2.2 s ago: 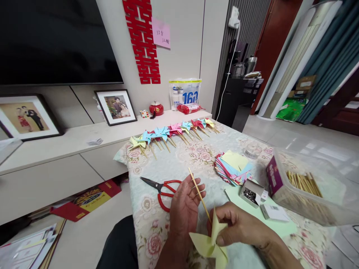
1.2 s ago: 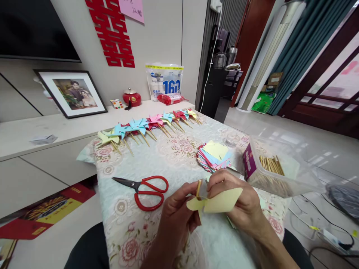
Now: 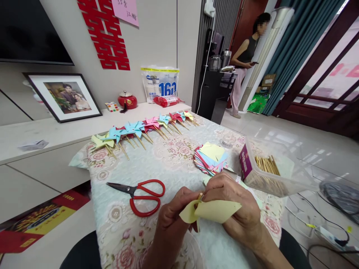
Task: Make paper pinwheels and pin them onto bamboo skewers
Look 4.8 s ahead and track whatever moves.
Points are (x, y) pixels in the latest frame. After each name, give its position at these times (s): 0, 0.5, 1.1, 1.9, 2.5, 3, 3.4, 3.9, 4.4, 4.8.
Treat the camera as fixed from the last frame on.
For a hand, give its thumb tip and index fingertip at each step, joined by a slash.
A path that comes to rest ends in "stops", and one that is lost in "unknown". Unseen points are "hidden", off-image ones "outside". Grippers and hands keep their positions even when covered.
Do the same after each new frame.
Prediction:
yellow paper pinwheel: (206, 211) (207, 212) (208, 210) (207, 210) (208, 208) (207, 211) (208, 217) (204, 206) (201, 205) (202, 197)
left hand: (197, 209)/(200, 195) (197, 211)/(200, 197) (197, 213)/(201, 200) (196, 212)/(202, 199) (195, 214)/(203, 201) (190, 213)/(201, 202) (191, 214)/(203, 203) (191, 215)/(204, 200) (191, 213)/(204, 201) (198, 206)/(199, 216)
right hand: (210, 201)/(203, 204) (211, 201)/(204, 207) (211, 202)/(205, 210) (211, 204)/(206, 210) (212, 203)/(208, 211) (213, 201)/(207, 208) (214, 204)/(201, 204) (213, 199)/(212, 173) (211, 201)/(214, 170) (208, 194)/(205, 162)

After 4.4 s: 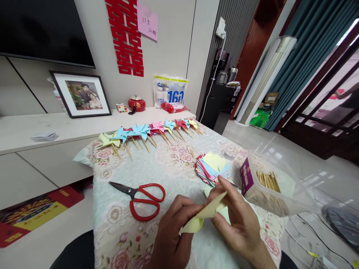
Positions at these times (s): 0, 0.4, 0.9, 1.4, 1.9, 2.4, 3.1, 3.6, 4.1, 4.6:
yellow paper pinwheel: (204, 214) (204, 207) (207, 205) (199, 190) (204, 193) (204, 195) (193, 185) (191, 183) (179, 175) (179, 176)
bamboo skewer: hidden hidden hidden (189, 234) (191, 239) (191, 241) (191, 230) (192, 226) (187, 212) (186, 211)
left hand: (193, 221)/(207, 210) (199, 215)/(200, 226) (214, 217)/(207, 203) (203, 191)/(197, 188) (208, 196)/(204, 193) (209, 197)/(204, 193) (196, 201)/(195, 189) (198, 194)/(192, 186) (189, 186)/(183, 182) (187, 184)/(183, 184)
right hand: (213, 211)/(219, 180) (210, 203)/(209, 171) (211, 204)/(206, 171) (216, 186)/(215, 170) (215, 187)/(212, 175) (216, 187)/(210, 175) (207, 187)/(201, 188) (207, 188)/(202, 189) (184, 229)/(190, 231) (184, 231)/(191, 232)

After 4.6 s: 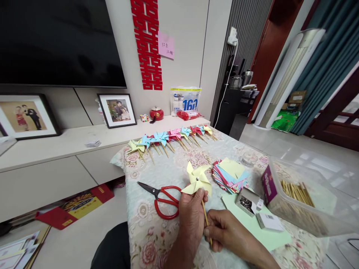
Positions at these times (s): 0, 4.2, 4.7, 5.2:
yellow paper pinwheel: (197, 179) (139, 146) stops
bamboo skewer: (205, 213) (145, 158) stops
right hand: (204, 232)/(211, 234) (146, 167)/(150, 168) (144, 163)/(149, 165) (212, 181)/(207, 183)

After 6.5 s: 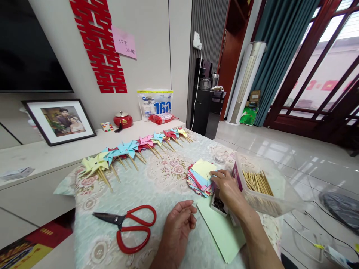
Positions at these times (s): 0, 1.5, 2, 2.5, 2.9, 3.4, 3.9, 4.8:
yellow paper square with slits: (204, 169) (182, 203) (192, 214) (193, 218) (194, 217) (193, 214) (195, 212) (183, 212)
left hand: (194, 209)/(191, 203) (184, 204)/(183, 192) (191, 210)/(192, 202) (183, 206)/(181, 208) (179, 204)/(179, 208) (170, 200)/(180, 201) (195, 214)/(194, 208) (173, 199)/(184, 200)
right hand: (224, 187)/(209, 182) (202, 198)/(196, 188) (195, 203)/(193, 184) (191, 205)/(191, 183) (193, 206)/(191, 186) (193, 206)/(191, 186) (193, 201)/(193, 185) (189, 218)/(183, 190)

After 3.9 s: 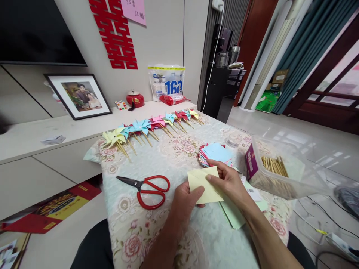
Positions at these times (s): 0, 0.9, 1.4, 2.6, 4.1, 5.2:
yellow paper square with slits: (205, 185) (195, 184) (205, 196) (186, 196) stops
left hand: (206, 186)/(205, 182) (186, 171)/(196, 174) (203, 195)/(206, 191) (193, 217)/(199, 206) (199, 225)/(192, 203) (198, 225)/(193, 204)
right hand: (205, 175)/(205, 161) (203, 188)/(197, 164) (201, 187)/(196, 164) (202, 196)/(194, 180) (203, 197)/(206, 199) (206, 198)/(202, 202)

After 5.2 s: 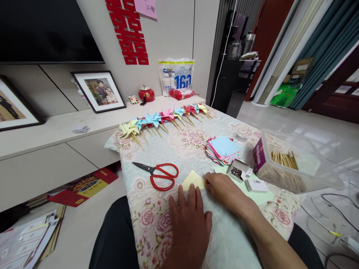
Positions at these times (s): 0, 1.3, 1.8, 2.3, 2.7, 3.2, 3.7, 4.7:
yellow paper square with slits: (193, 182) (204, 177) (200, 176) (198, 184) (196, 177) (198, 176) (197, 177) (193, 189)
left hand: (204, 207)/(199, 189) (211, 209)/(208, 189) (198, 174)/(196, 174) (196, 178)/(195, 178) (196, 181)/(198, 179) (201, 183)/(197, 178) (202, 183)/(198, 180) (189, 201)/(195, 189)
right hand: (211, 185)/(208, 188) (207, 173)/(207, 155) (202, 172)/(203, 156) (204, 181)/(196, 177) (201, 180)/(200, 183) (201, 179)/(204, 184) (201, 177)/(199, 166) (201, 184)/(193, 176)

